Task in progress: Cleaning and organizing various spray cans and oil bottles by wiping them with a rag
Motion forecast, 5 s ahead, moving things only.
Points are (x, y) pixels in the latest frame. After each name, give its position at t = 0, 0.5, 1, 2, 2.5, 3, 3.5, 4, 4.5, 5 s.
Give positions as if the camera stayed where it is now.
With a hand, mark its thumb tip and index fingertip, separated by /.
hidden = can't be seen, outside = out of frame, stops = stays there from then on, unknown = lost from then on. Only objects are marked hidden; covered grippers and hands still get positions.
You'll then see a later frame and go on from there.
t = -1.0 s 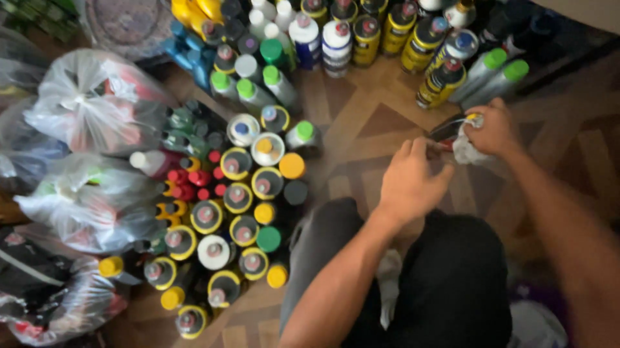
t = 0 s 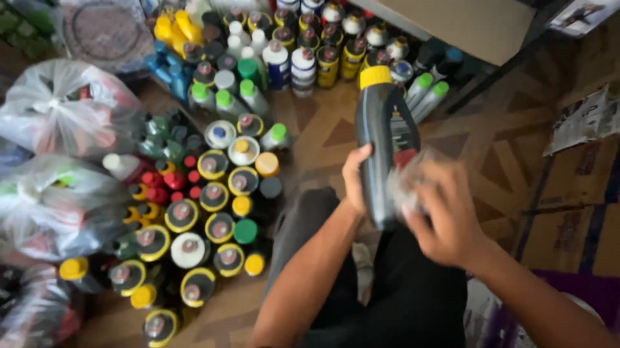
dark gray oil bottle with yellow cap: (387, 147) (407, 158) (418, 168) (410, 187) (411, 181) (389, 169) (433, 186) (433, 207) (419, 201) (427, 215)
off-white cloth rag: (405, 189) (397, 215) (405, 220) (457, 153) (419, 211) (386, 260) (411, 269) (490, 196) (434, 256) (557, 209)
left hand: (365, 141)/(384, 156) (375, 153)/(416, 153) (397, 163)/(418, 147) (372, 168)/(398, 172) (384, 172)/(405, 183) (367, 151)/(383, 148) (404, 178)/(421, 163) (426, 188)/(432, 195) (409, 174)/(416, 191) (423, 184)/(428, 203)
right hand: (399, 208)/(407, 192) (392, 228)/(383, 219) (407, 234)/(395, 227) (456, 139)/(462, 135) (418, 230)/(422, 218) (387, 276)/(381, 264) (403, 277)/(428, 251) (484, 174)/(515, 180) (411, 279)/(418, 253) (593, 221)/outside

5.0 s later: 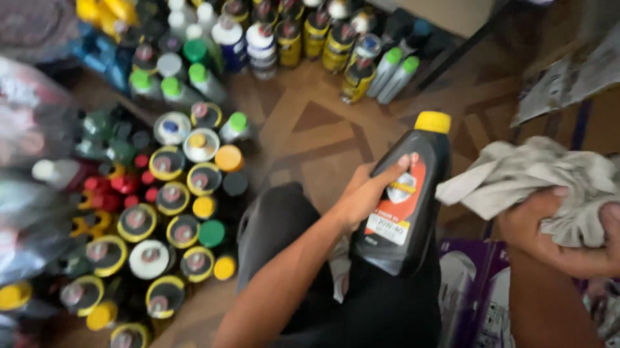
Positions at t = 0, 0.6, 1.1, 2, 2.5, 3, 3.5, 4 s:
dark gray oil bottle with yellow cap: (405, 195) (394, 190) (402, 198) (395, 152) (353, 124) (382, 130) (388, 137) (387, 149)
off-white cloth rag: (538, 184) (440, 183) (434, 189) (455, 205) (402, 191) (403, 156) (401, 178) (411, 183)
left hand: (401, 163)/(406, 182) (393, 151)/(396, 177) (407, 169)/(408, 183) (356, 144)/(372, 124) (313, 155)/(345, 132) (342, 137)/(373, 126) (344, 129)/(374, 133) (360, 149)/(386, 155)
right hand: (574, 195)/(608, 210) (425, 211)/(430, 176) (430, 199)/(424, 199) (407, 225)/(457, 182) (372, 236)/(377, 199) (390, 187)/(388, 169) (382, 209)/(384, 195) (404, 204)/(404, 182)

